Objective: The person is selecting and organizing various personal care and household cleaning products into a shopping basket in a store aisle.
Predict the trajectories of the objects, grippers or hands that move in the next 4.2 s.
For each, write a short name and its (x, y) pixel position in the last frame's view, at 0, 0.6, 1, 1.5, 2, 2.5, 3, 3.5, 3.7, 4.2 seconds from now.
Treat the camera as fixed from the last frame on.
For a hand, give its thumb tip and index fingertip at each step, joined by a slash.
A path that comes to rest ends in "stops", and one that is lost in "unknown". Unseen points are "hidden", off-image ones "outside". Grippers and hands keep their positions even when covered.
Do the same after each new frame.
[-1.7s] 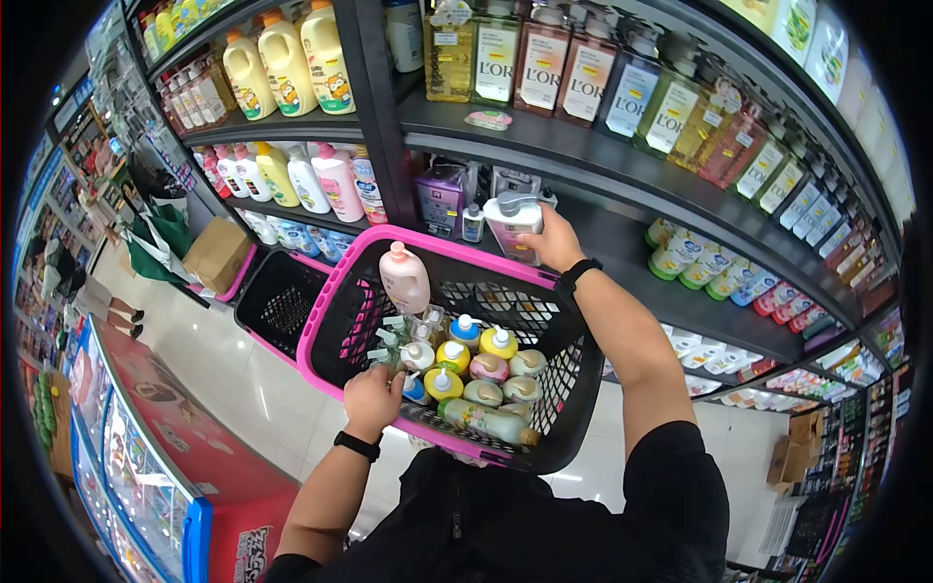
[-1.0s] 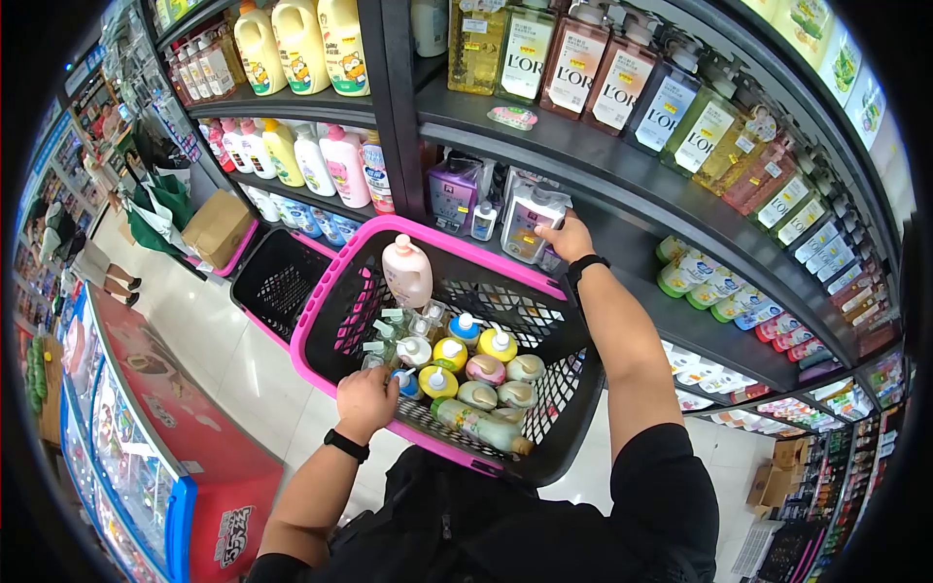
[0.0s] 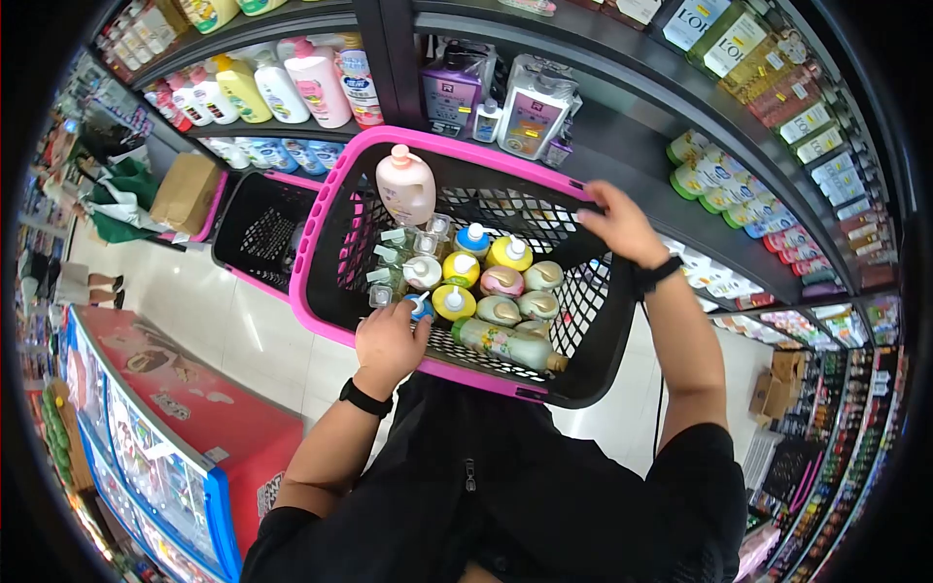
pale pink wide pump bottle: (405, 185) (405, 185) (405, 185) (411, 189) (407, 192) (413, 204) (434, 227) (624, 399) (689, 409) (710, 339)
left hand: (423, 319)/(411, 311) (425, 364)/(426, 338) (424, 372)/(429, 342) (400, 208)/(398, 176) (415, 175)/(411, 141) (417, 191)/(409, 178) (432, 220)/(421, 199) (679, 441)/(693, 422) (725, 447)/(745, 420) (590, 323)/(583, 299)
right hand: (581, 217)/(587, 190) (558, 377)/(561, 365) (564, 373)/(565, 369) (569, 374)/(569, 372) (576, 379)/(578, 379) (571, 378)/(573, 376) (565, 376)/(575, 361) (637, 447)/(670, 402) (697, 445)/(721, 413) (719, 348)/(731, 331)

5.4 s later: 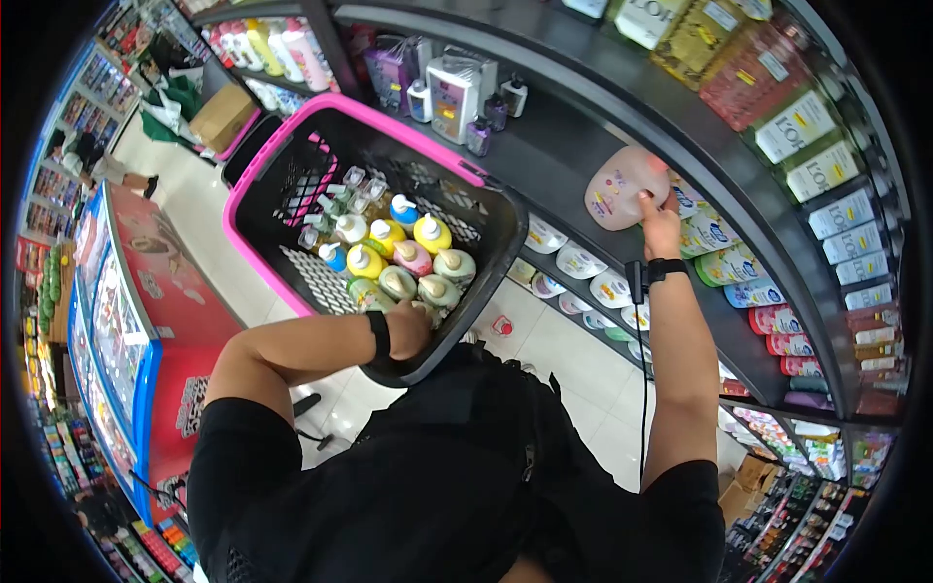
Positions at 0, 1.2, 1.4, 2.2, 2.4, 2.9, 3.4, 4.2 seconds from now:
green bottle with gold pump: (376, 299) (373, 306) (350, 287) (643, 306) (665, 288) (685, 250) stops
left hand: (412, 346)/(416, 339) (357, 316)/(369, 310) (330, 297)/(340, 286) (672, 324)/(692, 298) (674, 295)/(723, 223) (451, 371)/(432, 335) (491, 364)/(481, 332) (401, 261)/(403, 252)
right hand: (640, 191)/(653, 176) (647, 202)/(657, 182) (646, 205)/(656, 189) (600, 342)/(650, 269) (650, 322)/(689, 276) (675, 263)/(704, 240) (675, 255)/(696, 229) (569, 410)/(585, 400)

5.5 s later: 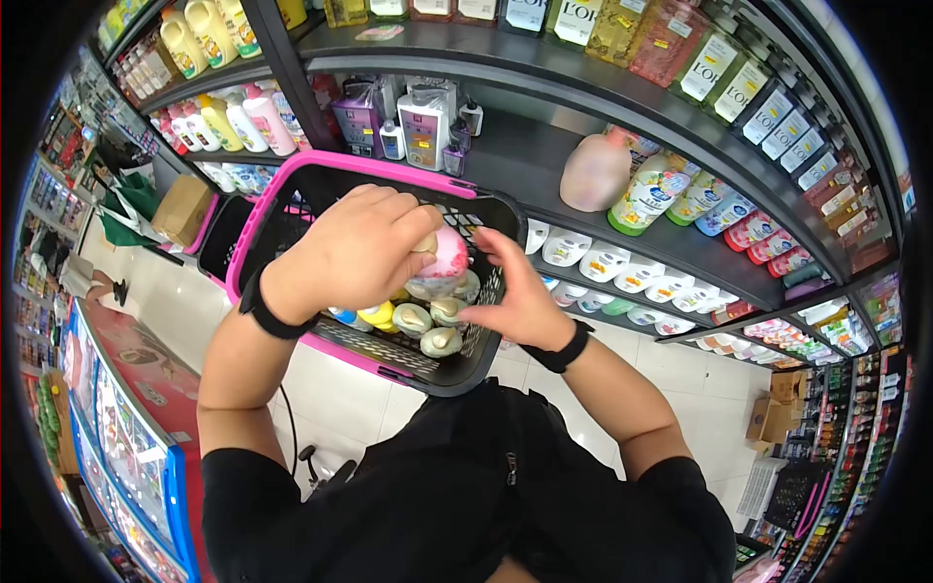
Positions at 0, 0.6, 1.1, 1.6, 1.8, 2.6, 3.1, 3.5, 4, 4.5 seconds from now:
pink bottle with gold pump: (440, 259) (633, 318) (735, 397) (768, 404) (777, 378) (796, 298) (796, 281) stops
left hand: (423, 258)/(434, 228) (608, 342)/(615, 257) (697, 432)/(717, 390) (736, 420)/(755, 385) (749, 388)/(765, 356) (776, 313)/(782, 289) (781, 300)/(783, 277) (784, 300)/(784, 277) (792, 303)/(788, 277) (783, 301)/(779, 278)
right hand: (463, 314)/(480, 231) (622, 342)/(639, 285) (726, 420)/(747, 377) (758, 420)/(773, 394) (769, 392)/(782, 370) (794, 307)/(798, 296) (795, 290)/(800, 278) (787, 308)/(787, 297) (784, 314)/(784, 304) (782, 314)/(783, 302)

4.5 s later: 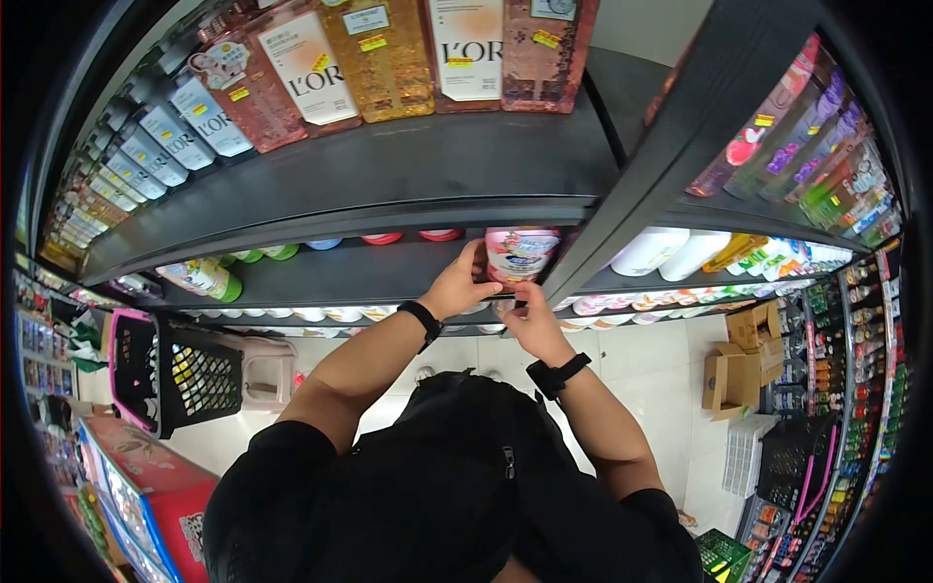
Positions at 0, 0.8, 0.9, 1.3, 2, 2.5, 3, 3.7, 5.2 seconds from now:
green bottle with gold pump: hidden (201, 276) (200, 276) (201, 277) (253, 274) (391, 256) (440, 255) (432, 251) (432, 251)
left hand: (498, 288)/(487, 248) (226, 292)/(201, 290) (217, 294)/(192, 287) (219, 290)/(206, 270) (278, 301)/(267, 271) (406, 280)/(392, 243) (443, 276)/(427, 246) (298, 429)/(291, 421) (118, 389)/(116, 382)
right hand: (500, 313)/(517, 286) (383, 317)/(385, 312) (345, 307)/(348, 301) (205, 288)/(214, 254) (254, 291)/(265, 256) (398, 270)/(422, 236) (439, 277)/(463, 251) (491, 441)/(500, 437) (150, 407)/(146, 402)

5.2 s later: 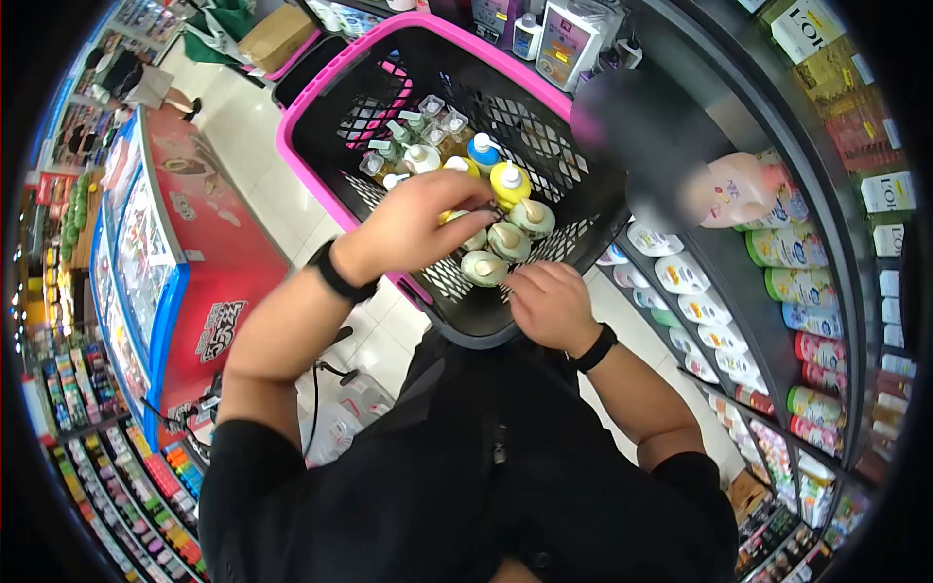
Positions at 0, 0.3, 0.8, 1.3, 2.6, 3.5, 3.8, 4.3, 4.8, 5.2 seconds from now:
green bottle with gold pump: (474, 236) (460, 236) (471, 237) (471, 249) (784, 466) (825, 402) (816, 396) (802, 388) (814, 388) (814, 388)
left hand: (479, 224)/(484, 204) (479, 238)/(486, 229) (459, 235)/(482, 228) (460, 221)/(466, 203) (783, 465)/(796, 458) (794, 389)/(804, 377) (791, 384)/(798, 369) (782, 383)/(781, 369) (771, 373)/(776, 347) (518, 398)/(504, 401)
right hand: (515, 300)/(512, 284) (512, 301)/(520, 276) (482, 462)/(492, 463) (546, 422)/(559, 424) (748, 452)/(771, 447) (816, 402)/(833, 390) (801, 399)/(814, 389) (762, 429)/(764, 416) (720, 416)/(720, 409) (671, 441)/(672, 448)

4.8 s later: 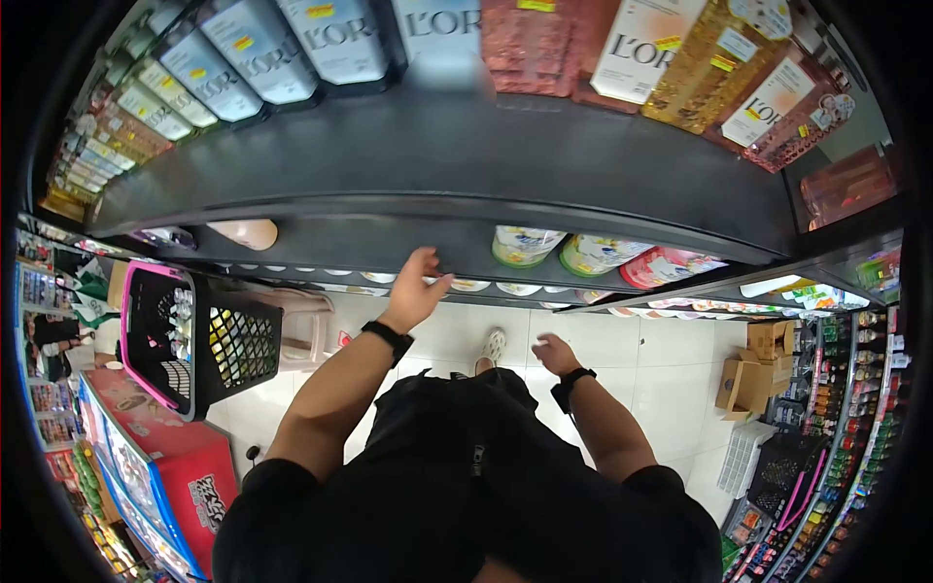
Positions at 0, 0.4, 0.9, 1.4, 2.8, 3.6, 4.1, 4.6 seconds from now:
green bottle with gold pump: (227, 373) (227, 373) (227, 373) (227, 373) (124, 382) (175, 448) (286, 474) (371, 343)
left hand: (450, 279)/(433, 250) (331, 445)/(327, 452) (339, 510)/(343, 513) (268, 501)/(276, 504) (133, 390)/(121, 371) (180, 467)/(185, 433) (271, 485)/(291, 455) (349, 372)/(382, 324)
right hand: (532, 347)/(537, 339) (529, 400)/(537, 407) (295, 371)/(296, 360) (179, 392)/(178, 385) (133, 395)/(129, 383) (191, 487)/(186, 457) (277, 485)/(314, 464) (354, 364)/(394, 330)

